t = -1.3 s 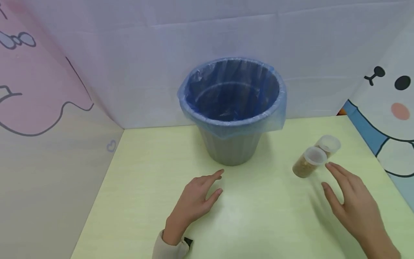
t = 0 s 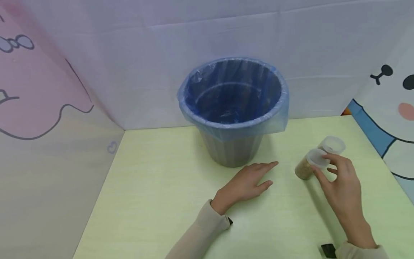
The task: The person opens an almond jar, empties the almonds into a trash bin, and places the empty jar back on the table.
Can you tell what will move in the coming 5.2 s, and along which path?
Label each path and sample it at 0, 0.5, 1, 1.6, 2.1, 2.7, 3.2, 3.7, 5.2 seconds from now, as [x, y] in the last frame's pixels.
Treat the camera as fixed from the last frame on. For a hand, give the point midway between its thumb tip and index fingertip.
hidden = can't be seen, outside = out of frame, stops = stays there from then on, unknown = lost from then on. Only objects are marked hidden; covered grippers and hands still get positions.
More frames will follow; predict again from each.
clear plastic almond jar: [309, 165] [308, 167] [295, 171] [275, 180] [260, 182] [244, 179] [246, 177] [248, 182] [246, 188]
translucent round jar lid: [318, 158] [316, 159] [307, 163] [286, 172] [269, 176] [257, 174] [259, 175] [262, 179] [262, 184]
left hand: [274, 173] [272, 173] [273, 171] [272, 181] [259, 182] [243, 177] [241, 175] [246, 181] [247, 189]
right hand: [319, 163] [315, 162] [307, 164] [287, 172] [270, 176] [254, 171] [255, 171] [256, 177] [258, 184]

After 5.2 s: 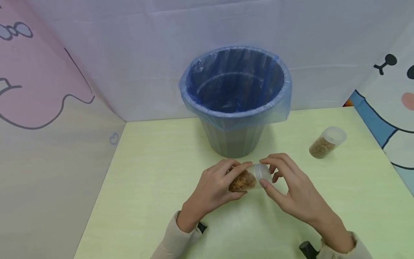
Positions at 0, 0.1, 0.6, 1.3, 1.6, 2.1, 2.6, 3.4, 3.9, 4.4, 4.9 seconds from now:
clear plastic almond jar: [248, 178] [248, 178] [249, 176] [249, 177] [249, 175] [247, 174] [249, 175] [243, 175] [246, 173] [244, 170] [241, 169]
translucent round jar lid: [263, 174] [263, 174] [265, 173] [264, 174] [264, 174] [263, 174] [264, 173] [258, 174] [260, 173] [259, 169] [257, 167]
left hand: [248, 179] [248, 179] [250, 177] [248, 177] [247, 176] [245, 174] [247, 175] [241, 174] [244, 173] [243, 171] [241, 169]
right hand: [260, 174] [260, 174] [261, 172] [259, 173] [259, 173] [257, 175] [258, 174] [251, 172] [254, 174] [256, 168] [254, 169]

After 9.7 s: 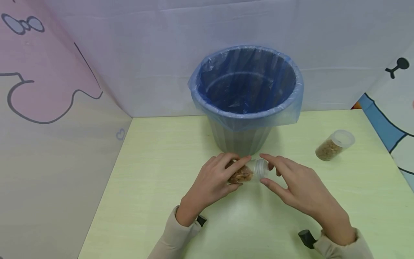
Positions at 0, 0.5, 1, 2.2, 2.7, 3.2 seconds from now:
clear plastic almond jar: [246, 171] [246, 170] [245, 169] [234, 157] [220, 141] [212, 114]
translucent round jar lid: [262, 169] [262, 170] [266, 168] [259, 190] stops
left hand: [245, 170] [245, 169] [243, 169] [230, 157] [218, 141] [211, 114]
right hand: [261, 170] [260, 172] [265, 170] [258, 189] [259, 192] [266, 176]

